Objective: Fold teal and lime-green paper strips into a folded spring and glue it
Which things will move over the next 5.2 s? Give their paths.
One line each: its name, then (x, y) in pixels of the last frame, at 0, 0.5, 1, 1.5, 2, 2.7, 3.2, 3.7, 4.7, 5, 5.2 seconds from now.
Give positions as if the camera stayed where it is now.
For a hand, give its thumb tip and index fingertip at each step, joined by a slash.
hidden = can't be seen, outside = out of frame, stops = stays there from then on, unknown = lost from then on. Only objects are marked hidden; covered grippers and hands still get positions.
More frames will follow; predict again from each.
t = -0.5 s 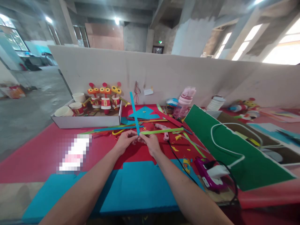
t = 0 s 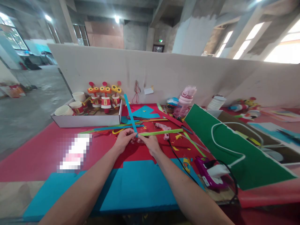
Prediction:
joined teal and lime-green paper strips: (137, 134) (137, 134) (138, 134) (134, 133) (132, 130) (137, 133) (136, 134) (141, 132) (139, 134) stops
right hand: (139, 135)/(139, 136) (138, 135)/(139, 136) (139, 134)/(139, 135) (148, 128)/(147, 132) (173, 120)/(167, 121) (139, 134)/(138, 135) (138, 134)/(137, 133) (140, 132)/(140, 133) (139, 133)/(139, 136) stops

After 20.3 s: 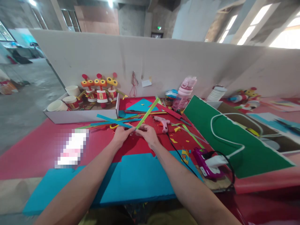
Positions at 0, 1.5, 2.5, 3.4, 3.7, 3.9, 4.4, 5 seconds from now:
joined teal and lime-green paper strips: (136, 128) (135, 128) (135, 127) (135, 127) (135, 128) (134, 127) (134, 127) (131, 125)
right hand: (136, 130)/(138, 129) (137, 128)/(137, 129) (136, 128)/(135, 129) (136, 127)/(136, 128) (137, 125)/(136, 128) (136, 126)/(136, 127) (137, 126)/(136, 128) (145, 120)/(144, 125)

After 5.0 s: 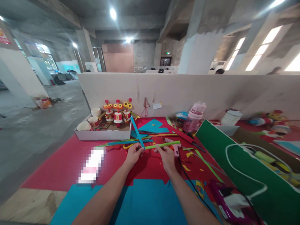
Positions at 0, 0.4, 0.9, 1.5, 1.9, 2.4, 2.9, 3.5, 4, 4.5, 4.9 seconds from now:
right hand: (157, 145)/(156, 149) (152, 148)/(151, 152) (152, 151)/(153, 149) (148, 151)/(149, 151) (157, 169)/(159, 174) (147, 159)/(147, 165) (148, 150)/(148, 150) stops

